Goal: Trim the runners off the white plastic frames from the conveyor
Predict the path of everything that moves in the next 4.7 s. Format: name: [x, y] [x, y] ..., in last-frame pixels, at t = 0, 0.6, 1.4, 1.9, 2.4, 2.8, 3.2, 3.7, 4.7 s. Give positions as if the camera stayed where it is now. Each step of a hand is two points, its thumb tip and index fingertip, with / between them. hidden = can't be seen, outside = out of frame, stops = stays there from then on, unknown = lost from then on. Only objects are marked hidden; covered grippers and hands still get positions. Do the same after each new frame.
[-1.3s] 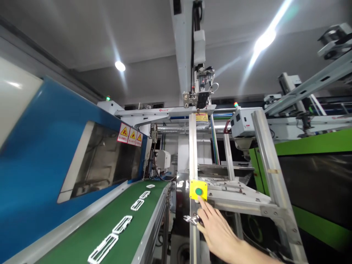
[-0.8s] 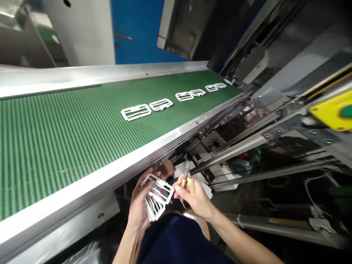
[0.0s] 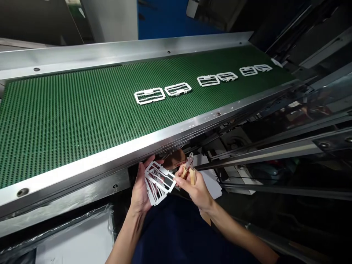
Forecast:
side cutters with tan handles: [189, 169] [179, 188] [141, 86] [184, 157] [182, 184] [181, 189] [175, 202] [193, 215] [194, 209]
stack of white plastic frames: [158, 183] [159, 192] [130, 221] [137, 201] [136, 204] [141, 208] [142, 220] [158, 228] [169, 214]
white plastic frame: [150, 96] [150, 96] [144, 99] [161, 186] [168, 202] [168, 210] [166, 229] [180, 247] [187, 239]
left hand: [143, 162]/[153, 156] [152, 169]/[157, 168] [113, 191]/[133, 182] [148, 194]/[149, 194] [151, 194]/[154, 195] [155, 200]/[154, 208] [159, 211]/[161, 219] [172, 218]/[172, 230] [182, 207]/[178, 219]
right hand: [178, 177]/[179, 175] [171, 192]/[175, 192] [149, 105]/[149, 91] [170, 177]/[173, 165] [174, 200]/[178, 194] [174, 206]/[178, 200] [171, 225]/[171, 211] [199, 217]/[192, 211] [206, 204]/[210, 203]

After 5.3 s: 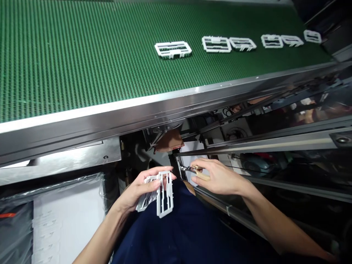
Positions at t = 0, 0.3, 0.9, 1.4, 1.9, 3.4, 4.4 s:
side cutters with tan handles: [194, 171] [186, 177] [187, 178] [186, 157] [169, 163] [149, 194] [161, 177]
stack of white plastic frames: [146, 197] [144, 200] [146, 204] [145, 192] [156, 173] [89, 234] [113, 193]
white plastic frame: [164, 194] [163, 197] [164, 202] [161, 184] hidden hidden hidden
white plastic frame: [173, 49] [173, 49] [173, 49] [173, 49] [173, 49] [123, 221] [139, 201]
left hand: [163, 181]/[171, 169] [159, 183]/[171, 172] [160, 192]/[174, 180] [156, 173]/[163, 161] [155, 150]/[163, 153] [115, 196]/[128, 189] [137, 181]/[134, 188]
right hand: [195, 176]/[193, 174] [189, 179]/[187, 174] [192, 179]/[190, 174] [181, 168]/[186, 168] [161, 174]/[165, 172] [153, 203]/[135, 195] [152, 189]/[157, 186]

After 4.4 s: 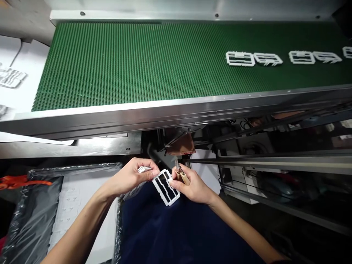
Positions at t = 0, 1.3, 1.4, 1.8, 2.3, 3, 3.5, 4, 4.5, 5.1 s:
side cutters with tan handles: [180, 173] [185, 184] [185, 183] [185, 183] [183, 183] [189, 176] [189, 177] [189, 177] [188, 164] [177, 168]
stack of white plastic frames: [140, 177] [157, 180] [157, 180] [159, 179] [155, 184] [153, 193] [155, 196] [155, 196] [154, 185] [152, 180]
white plastic frame: [166, 187] [168, 200] [168, 200] [169, 200] [168, 202] [163, 188] [165, 193] [165, 192] [160, 178] [157, 171]
left hand: [161, 171]/[157, 178] [168, 180]/[167, 187] [168, 180]/[167, 187] [168, 181]/[166, 188] [171, 179]/[167, 187] [162, 171]/[174, 175] [167, 176]/[175, 188] [166, 176]/[175, 188] [156, 162]/[168, 161] [151, 156]/[162, 154]
right hand: [171, 183]/[175, 180] [194, 183]/[195, 183] [195, 183]/[196, 182] [197, 183]/[197, 180] [192, 182]/[198, 183] [190, 177]/[192, 176] [191, 180]/[195, 178] [193, 178]/[196, 178] [180, 172]/[186, 175] [166, 180]/[171, 176]

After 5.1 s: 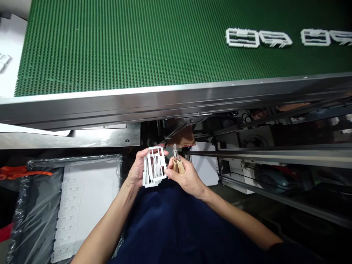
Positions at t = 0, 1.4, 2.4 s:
side cutters with tan handles: [177, 161] [141, 158] [98, 135]
stack of white plastic frames: [151, 172] [139, 175] hidden
left hand: [150, 148]/[162, 146] [144, 162]/[144, 165] [81, 188]/[70, 193]
right hand: [165, 172]/[171, 169] [139, 163]/[145, 158] [86, 178]/[82, 177]

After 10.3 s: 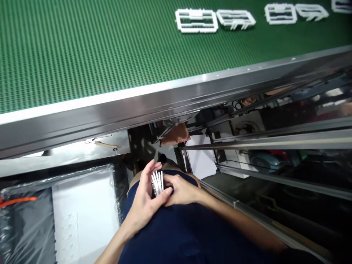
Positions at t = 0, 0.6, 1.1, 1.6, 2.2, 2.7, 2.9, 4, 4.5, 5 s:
stack of white plastic frames: [158, 183] [145, 190] [140, 193] [129, 193] [129, 199] [126, 204] [120, 208] [111, 258] [100, 253] [117, 240]
small trimming knife: hidden hidden hidden hidden hidden hidden hidden hidden [109, 190] [131, 218]
left hand: [168, 188]/[155, 163] [155, 196]/[146, 175] [148, 197]/[136, 177] [132, 201]/[129, 180] [121, 202]/[129, 184] [115, 205]/[124, 187] [107, 208]/[116, 192] [107, 261]/[104, 239] [112, 249]/[99, 232] [134, 233]/[113, 226]
right hand: [162, 204]/[157, 188] [152, 203]/[136, 186] [148, 205]/[128, 189] [137, 214]/[131, 194] [124, 228]/[135, 201] [123, 230]/[134, 209] [116, 234]/[135, 210] unknown

